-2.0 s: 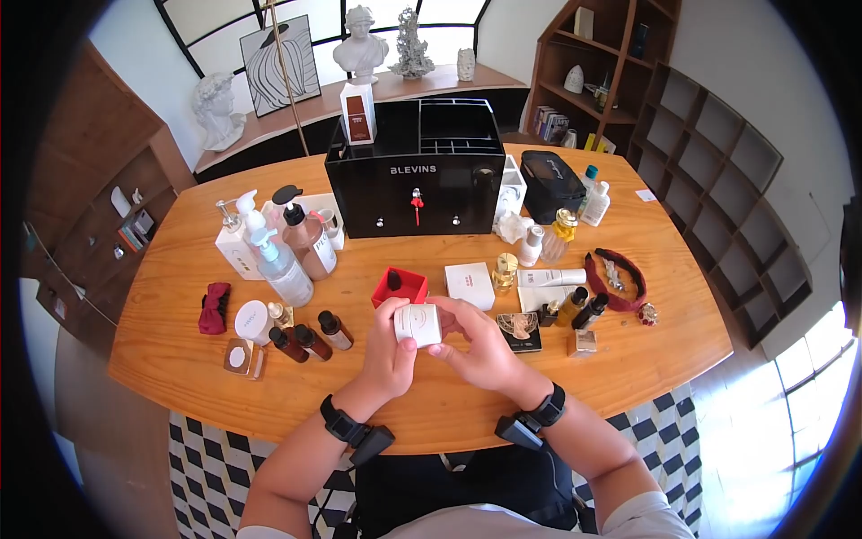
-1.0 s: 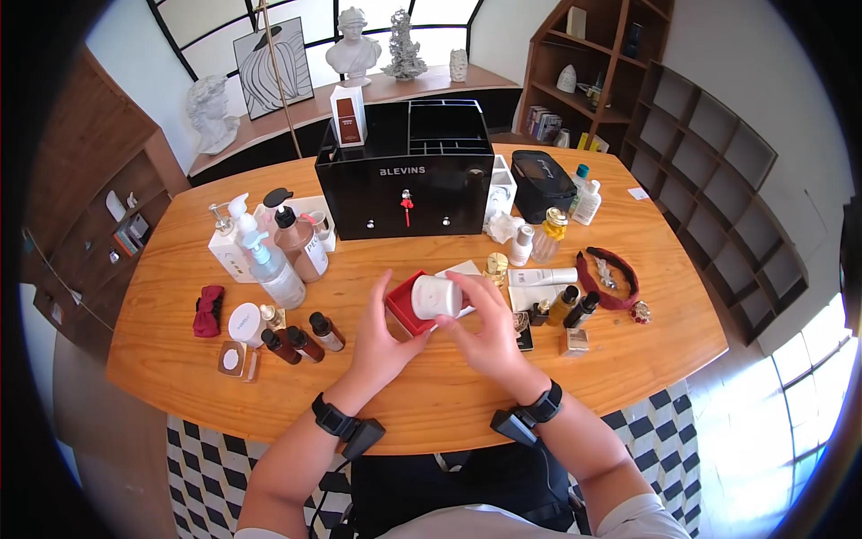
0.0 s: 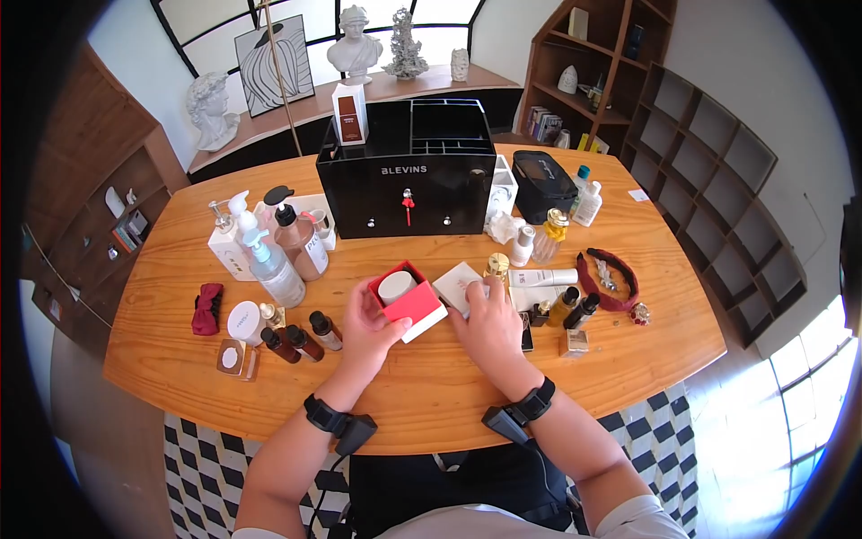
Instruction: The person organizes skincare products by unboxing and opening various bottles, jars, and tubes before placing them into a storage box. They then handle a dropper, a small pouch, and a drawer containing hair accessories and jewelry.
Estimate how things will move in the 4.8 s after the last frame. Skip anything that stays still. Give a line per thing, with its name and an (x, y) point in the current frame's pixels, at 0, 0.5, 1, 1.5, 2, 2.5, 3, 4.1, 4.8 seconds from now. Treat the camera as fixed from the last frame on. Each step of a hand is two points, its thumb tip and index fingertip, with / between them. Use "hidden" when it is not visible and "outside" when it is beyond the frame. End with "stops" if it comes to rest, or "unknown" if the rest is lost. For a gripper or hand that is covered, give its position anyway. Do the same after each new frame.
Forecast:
red and white box base: (411, 306) (403, 311) (395, 308) (419, 324) (422, 329) (414, 317) (407, 347) (372, 143) (364, 152)
white box lid: (458, 286) (449, 285) (456, 267) (434, 282) (422, 295) (418, 294) (410, 320) (369, 116) hidden
left hand: (409, 318)/(383, 279) (385, 319)/(390, 272) (381, 307)/(382, 279) (407, 323)/(395, 281) (408, 322)/(396, 282) (376, 303)/(401, 277) (405, 333)/(403, 291) (365, 138)/(351, 111) (391, 115)/(366, 141)
right hand: (454, 312)/(472, 292) (449, 318)/(460, 300) (456, 295)/(477, 272) (453, 296)/(454, 276) (442, 308)/(446, 287) (433, 341)/(439, 284) (435, 358)/(426, 308) (437, 335)/(440, 292) (437, 339)/(437, 298)

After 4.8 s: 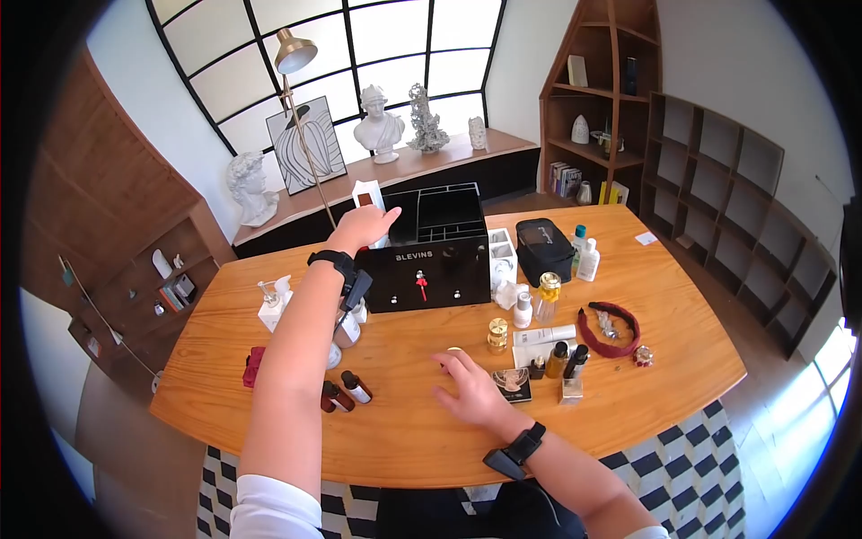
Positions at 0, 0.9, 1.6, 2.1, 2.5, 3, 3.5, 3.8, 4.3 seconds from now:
red and white box base: (380, 243) (360, 249) stops
square glass cream jar: hidden (284, 410) (326, 416) (441, 368) (440, 373) (439, 372) (418, 368) (411, 373) (415, 376)
square gold jar lid: hidden (275, 405) (342, 420) (446, 355) (439, 359) (442, 354) (468, 334) (466, 339) (477, 334)
left hand: (397, 211)/(381, 232) (280, 402)/(260, 374) (352, 437)/(324, 390) (443, 381)/(426, 336) (437, 388)/(424, 336) (441, 384)/(427, 337) (393, 353)/(431, 351) stops
right hand: (438, 390)/(436, 358) (430, 391)/(445, 394) (426, 402)/(425, 376) (446, 368)/(452, 340) (459, 353)/(456, 334) (441, 372)/(463, 327) (494, 328)/(466, 329) (493, 331)/(472, 327) (505, 325)/(464, 331)

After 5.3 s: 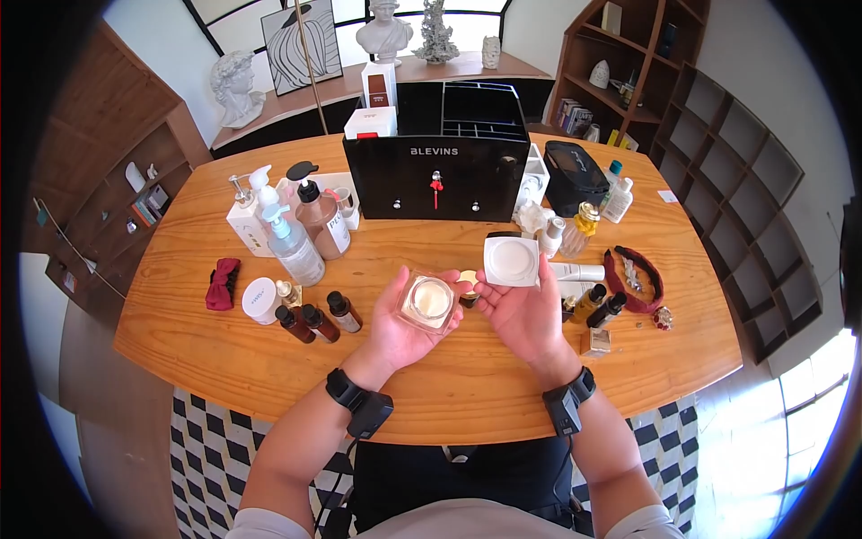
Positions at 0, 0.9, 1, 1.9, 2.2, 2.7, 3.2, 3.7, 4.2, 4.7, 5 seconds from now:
square glass cream jar: (428, 303) (432, 293) (431, 294) (428, 302) (429, 303) (422, 295) (425, 291) (445, 296) (439, 291) (443, 296) (452, 296)
square gold jar lid: (512, 261) (507, 263) (507, 263) (504, 263) (503, 262) (502, 263) (501, 264) (464, 278) (459, 281) (456, 278) (472, 291)
left hand: (399, 263)/(457, 274) (399, 262)/(447, 261) (401, 264)/(447, 263) (401, 265)/(447, 269) (402, 266)/(446, 268) (395, 264)/(442, 266) (397, 265)/(446, 269) (429, 282)/(446, 261) (441, 294)/(436, 262) (423, 278)/(459, 268) (453, 310)/(456, 273)

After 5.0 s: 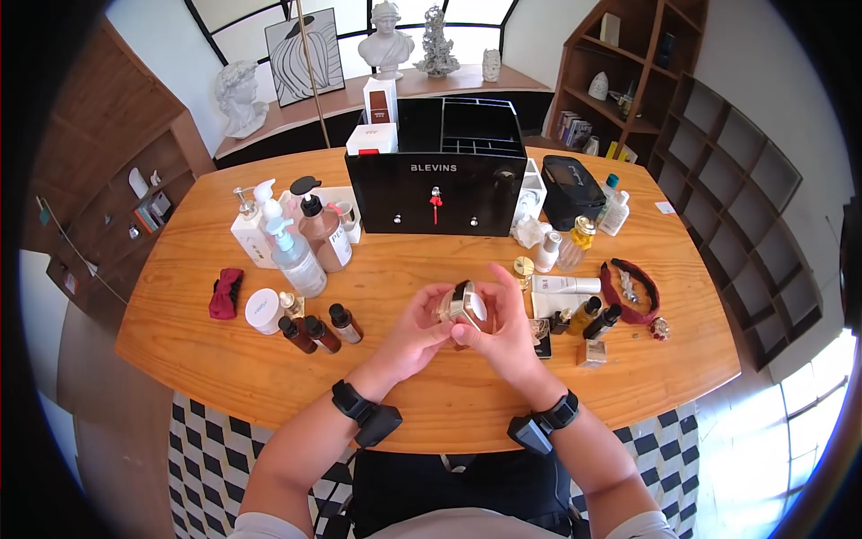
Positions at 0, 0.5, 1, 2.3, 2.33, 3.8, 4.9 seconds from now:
square glass cream jar: (450, 309) (441, 299) (440, 309) (419, 145) (419, 144) (426, 131) (426, 131)
square gold jar lid: (469, 305) (459, 293) (449, 289) (417, 130) (417, 129) (426, 117) (426, 117)
left hand: (451, 323)/(454, 287) (450, 317)/(436, 272) (407, 280)/(454, 283) (403, 273)/(447, 281) (404, 273)/(447, 281) (432, 293)/(442, 286) (271, 326)/(238, 274)
right hand: (455, 329)/(488, 269) (459, 322)/(493, 268) (455, 333)/(485, 266) (422, 150)/(423, 124) (422, 145)/(422, 123) (396, 169)/(410, 168) (449, 332)/(457, 333)

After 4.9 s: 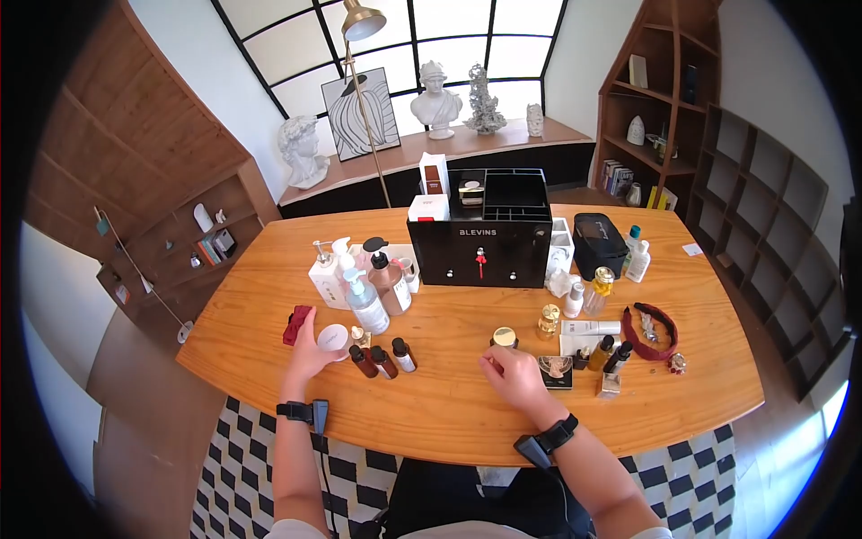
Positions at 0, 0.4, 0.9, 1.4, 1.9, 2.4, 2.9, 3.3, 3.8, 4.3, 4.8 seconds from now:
round white WIS jar: (337, 349) (305, 323) (488, 351) (490, 353) (489, 356) (485, 341) (480, 354) (472, 356) stops
round white WIS lid: (333, 338) (310, 315) (492, 338) (491, 339) (491, 343) (499, 333) (495, 352) (484, 352) (467, 338) (473, 339) (491, 338)
left hand: (339, 353)/(315, 309) (329, 333)/(293, 298) (496, 370)/(483, 314) (501, 366)/(475, 316) (498, 371)/(477, 321) (494, 354)/(477, 317) (465, 337)/(488, 333) (457, 334)/(493, 335) (447, 325)/(479, 326) (454, 328)/(486, 328) (456, 327)/(489, 327)
right hand: (484, 361)/(490, 361) (487, 359)/(492, 360) (484, 361)/(504, 319) (480, 361)/(511, 315) (477, 365)/(513, 316) (492, 347)/(517, 317) (472, 361)/(503, 337) (466, 366)/(495, 330) (478, 365)/(500, 323) (476, 364)/(503, 319) (491, 351)/(507, 336)

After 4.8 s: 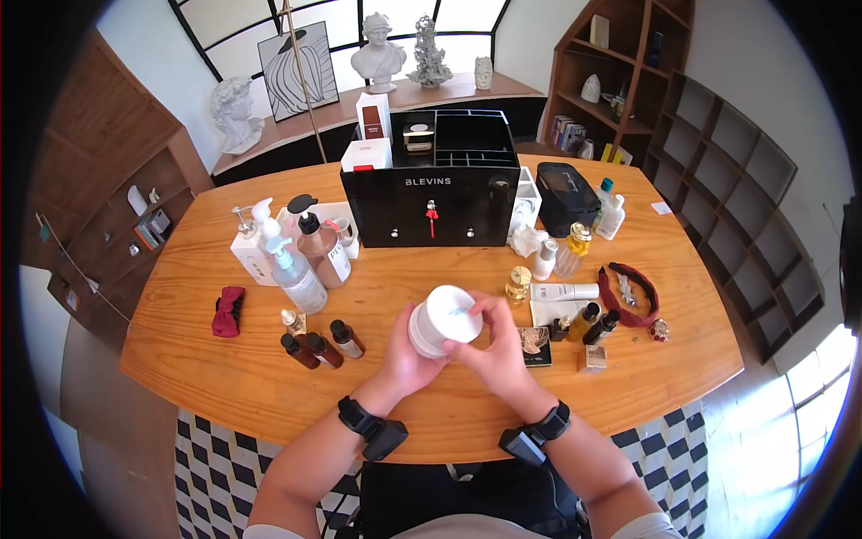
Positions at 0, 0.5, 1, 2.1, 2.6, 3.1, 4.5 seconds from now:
round white WIS jar: (427, 334) (424, 321) (377, 302) (393, 306) (390, 305) (392, 304) (435, 325)
round white WIS lid: (454, 314) (491, 293) (434, 349) (466, 303) (486, 289) (470, 300) (468, 293)
left hand: (408, 301)/(449, 300) (393, 293)/(443, 291) (347, 282)/(392, 270) (365, 286)/(408, 280) (362, 285)/(405, 277) (363, 284)/(407, 278) (409, 301)/(443, 291)
right hand: (457, 332)/(475, 311) (520, 285)/(477, 285) (438, 370)/(456, 341) (461, 326)/(484, 299) (519, 281)/(480, 286) (499, 294)/(480, 305) (458, 339)/(462, 335)

